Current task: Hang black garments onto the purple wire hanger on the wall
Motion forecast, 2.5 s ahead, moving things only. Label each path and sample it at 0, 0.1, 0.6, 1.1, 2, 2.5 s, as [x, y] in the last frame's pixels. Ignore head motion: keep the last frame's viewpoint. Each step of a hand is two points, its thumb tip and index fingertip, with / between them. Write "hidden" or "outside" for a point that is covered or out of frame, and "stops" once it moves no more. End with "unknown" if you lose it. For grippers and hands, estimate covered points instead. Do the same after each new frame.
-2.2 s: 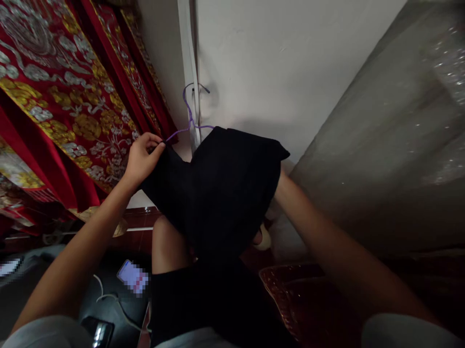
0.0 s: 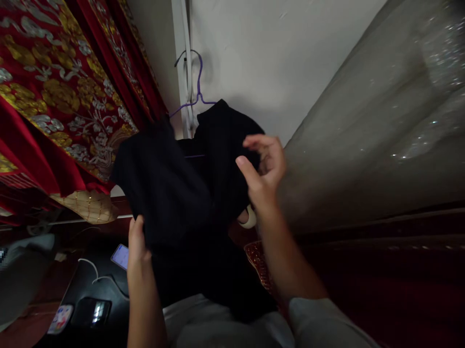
black garment: [189, 193] [186, 188] [205, 180] [210, 182] [200, 179] [205, 210]
left hand: [148, 211]/[148, 215] [154, 214]/[152, 217] [197, 219]/[192, 211] [207, 219]/[210, 226] [124, 112]/[144, 123] [166, 189]/[169, 194]
right hand: [234, 157]/[242, 140] [207, 176]/[215, 171] [204, 210]/[212, 221] [212, 174]/[211, 181] [203, 164]/[208, 173] [215, 198]/[219, 195]

